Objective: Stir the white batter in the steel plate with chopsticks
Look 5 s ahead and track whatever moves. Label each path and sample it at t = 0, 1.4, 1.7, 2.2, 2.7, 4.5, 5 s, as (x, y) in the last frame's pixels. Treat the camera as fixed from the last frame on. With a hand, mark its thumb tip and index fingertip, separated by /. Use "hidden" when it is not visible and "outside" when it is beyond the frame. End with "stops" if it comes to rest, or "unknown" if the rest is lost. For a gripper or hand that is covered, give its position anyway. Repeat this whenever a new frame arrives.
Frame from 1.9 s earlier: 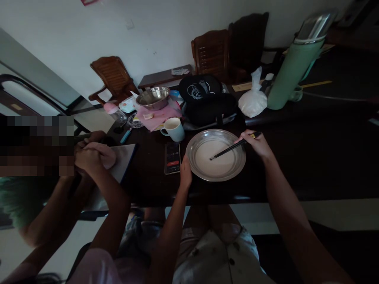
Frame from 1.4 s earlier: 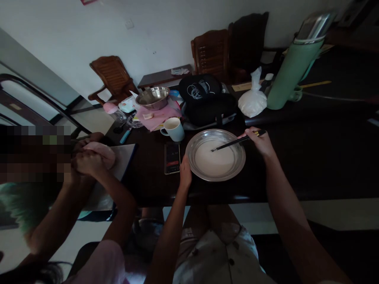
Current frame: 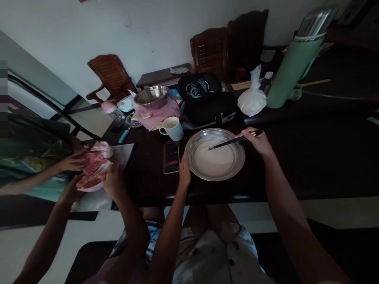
left hand: (186, 155)/(190, 149) (186, 155)/(190, 149) (186, 155)/(190, 150) (186, 155)/(191, 150) (186, 155)/(190, 149) (87, 161)/(97, 167) (177, 152)/(168, 144)

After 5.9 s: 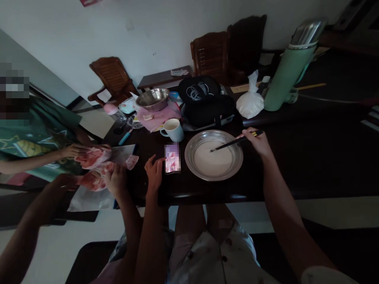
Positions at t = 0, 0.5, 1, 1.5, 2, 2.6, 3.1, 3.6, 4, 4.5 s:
left hand: (159, 161)/(165, 158) (158, 161)/(162, 155) (164, 163)/(167, 158) (181, 162)/(184, 163) (185, 161)/(187, 166) (184, 162)/(187, 168) stops

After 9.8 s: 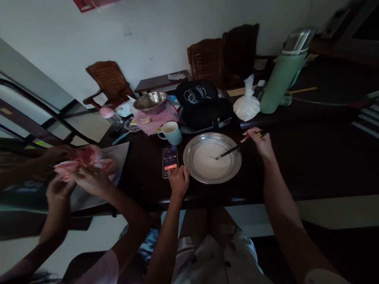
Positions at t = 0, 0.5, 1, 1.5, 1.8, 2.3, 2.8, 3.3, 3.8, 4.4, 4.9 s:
pair of black chopsticks: (238, 147) (237, 151) (231, 149) (230, 146) (234, 150) (231, 149) (232, 146) (234, 145) (237, 146) (233, 150) (230, 149)
right hand: (246, 132)/(242, 136) (241, 135)/(238, 140) (238, 137)/(234, 142) (238, 136)/(235, 141) (239, 136)/(237, 141) (237, 136)/(235, 141) (238, 136)/(235, 139) (240, 135)/(237, 139) (245, 132)/(242, 137) (238, 137)/(235, 141) (236, 138)/(233, 142)

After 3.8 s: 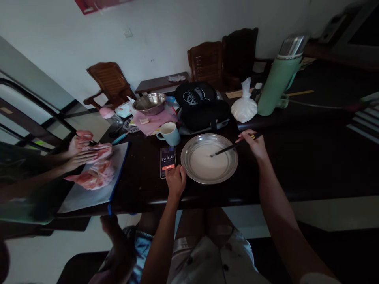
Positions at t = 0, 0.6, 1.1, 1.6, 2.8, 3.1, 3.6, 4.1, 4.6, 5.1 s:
pair of black chopsticks: (234, 146) (229, 149) (226, 149) (229, 146) (226, 148) (228, 150) (226, 148) (230, 143) (235, 145) (233, 149)
right hand: (242, 132)/(239, 137) (235, 137)/(232, 141) (233, 138)/(230, 142) (235, 136)/(233, 140) (233, 137)/(231, 142) (236, 135)/(233, 141) (232, 137)/(230, 142) (237, 134)/(234, 139) stops

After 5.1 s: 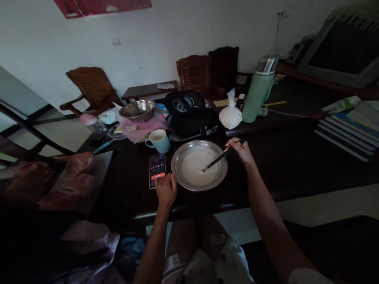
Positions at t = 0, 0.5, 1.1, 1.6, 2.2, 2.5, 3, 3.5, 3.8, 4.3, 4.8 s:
right hand: (228, 141)/(225, 146) (224, 143)/(221, 148) (229, 140)/(226, 145) (226, 143)/(224, 148) (227, 142)/(225, 146) (224, 144)/(222, 148) (227, 142)/(225, 146) (224, 144)/(223, 149) (227, 143)/(226, 148) (224, 144)/(223, 149) (222, 146)/(220, 150)

